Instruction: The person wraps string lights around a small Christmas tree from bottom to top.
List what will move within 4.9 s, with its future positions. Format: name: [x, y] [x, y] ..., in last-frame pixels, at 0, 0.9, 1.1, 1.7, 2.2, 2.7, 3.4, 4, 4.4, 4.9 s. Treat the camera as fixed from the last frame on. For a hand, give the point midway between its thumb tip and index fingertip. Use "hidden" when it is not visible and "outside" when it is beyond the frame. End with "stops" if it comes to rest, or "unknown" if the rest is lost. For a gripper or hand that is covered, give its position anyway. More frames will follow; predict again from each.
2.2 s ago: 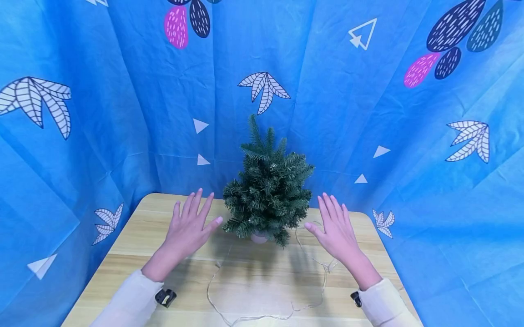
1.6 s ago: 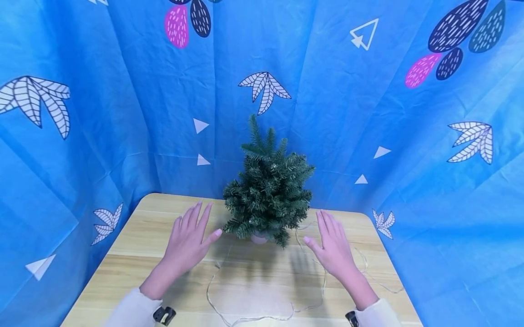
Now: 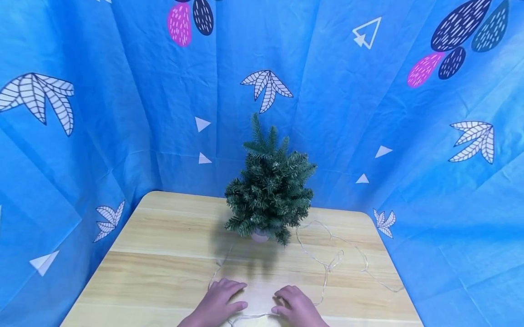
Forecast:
white string lights: [326, 272] [326, 272] [326, 272] [326, 270] [325, 269] [326, 270] [326, 269] [326, 269] [330, 265] [304, 251]
left hand: [243, 295] [245, 308] [246, 309] [242, 307] [246, 292] [255, 281] [260, 273] [252, 275] [239, 269] [228, 264]
right hand: [270, 304] [272, 314] [273, 306] [278, 290] [275, 279] [267, 277] [264, 275] [276, 264] [287, 257] [298, 250]

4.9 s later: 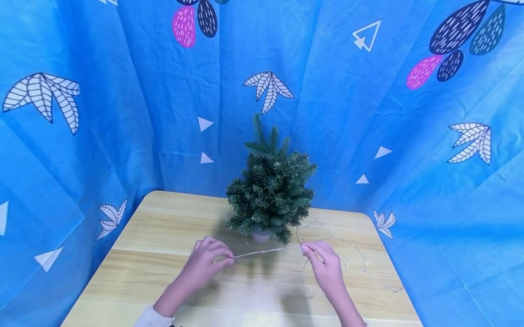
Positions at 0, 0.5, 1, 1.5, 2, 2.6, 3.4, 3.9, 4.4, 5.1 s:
white string lights: [305, 249] [306, 246] [313, 244] [316, 244] [316, 242] [323, 233] [329, 232] [329, 233] [330, 233] [331, 240]
left hand: [229, 262] [227, 259] [220, 255] [213, 240] [215, 219] [227, 215] [237, 220] [250, 223] [300, 230] [325, 235]
right hand: [299, 249] [305, 244] [313, 241] [315, 242] [317, 241] [332, 237] [345, 238] [342, 236] [337, 237] [334, 239]

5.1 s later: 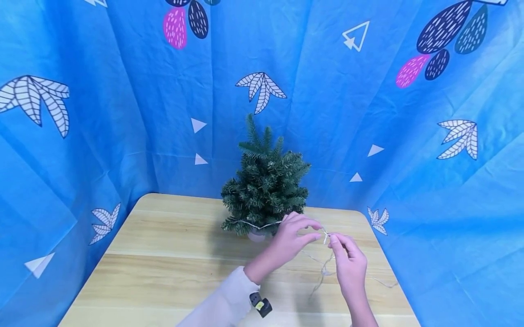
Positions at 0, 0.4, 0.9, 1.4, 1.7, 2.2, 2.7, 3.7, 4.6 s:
white string lights: [326, 238] [324, 237] [321, 234] [321, 228] [323, 223] [328, 213] [330, 208] [330, 229] [330, 234]
left hand: [320, 233] [322, 234] [320, 232] [316, 226] [317, 219] [321, 206] [324, 194] [335, 205] [347, 223]
right hand: [328, 237] [327, 237] [327, 239] [334, 239] [340, 238] [342, 244] [341, 252] [346, 238] [345, 227]

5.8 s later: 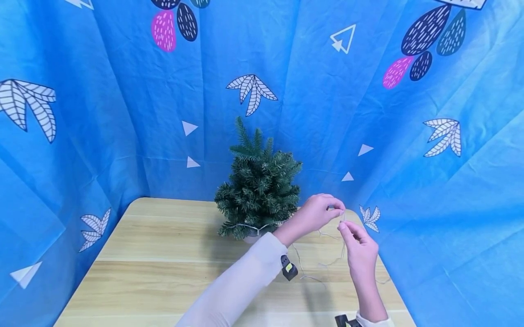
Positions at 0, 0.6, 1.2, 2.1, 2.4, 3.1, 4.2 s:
white string lights: [337, 218] [341, 199] [338, 182] [327, 172] [321, 173] [306, 174] [300, 177]
left hand: [342, 212] [338, 187] [334, 165] [321, 141] [314, 137] [310, 136] [298, 131]
right hand: [339, 224] [337, 226] [334, 230] [326, 231] [322, 234] [314, 225] [295, 222]

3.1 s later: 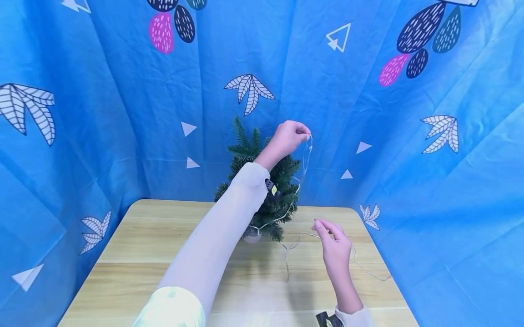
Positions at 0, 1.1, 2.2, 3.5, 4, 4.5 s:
white string lights: [305, 173] [299, 176] [312, 171] [320, 206] [312, 182] [315, 173]
left hand: [307, 135] [295, 131] [282, 135] [321, 198] [324, 214] [317, 199]
right hand: [312, 223] [294, 220] [331, 229] [326, 231] [323, 229] [319, 229]

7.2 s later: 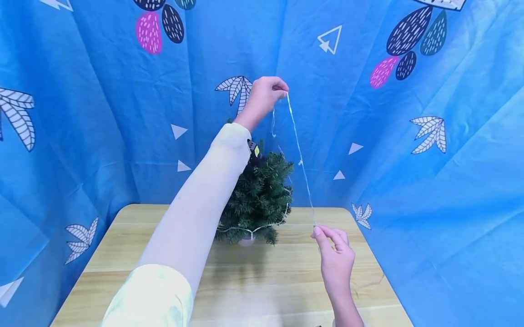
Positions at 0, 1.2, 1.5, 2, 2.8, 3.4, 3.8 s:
white string lights: [300, 163] [262, 165] [254, 170] [246, 183] [244, 195] [245, 204] [233, 224]
left hand: [283, 92] [223, 105] [214, 114] [204, 135] [203, 162] [201, 171] [200, 177]
right hand: [311, 230] [302, 232] [298, 236] [292, 242] [287, 249] [282, 264] [279, 269]

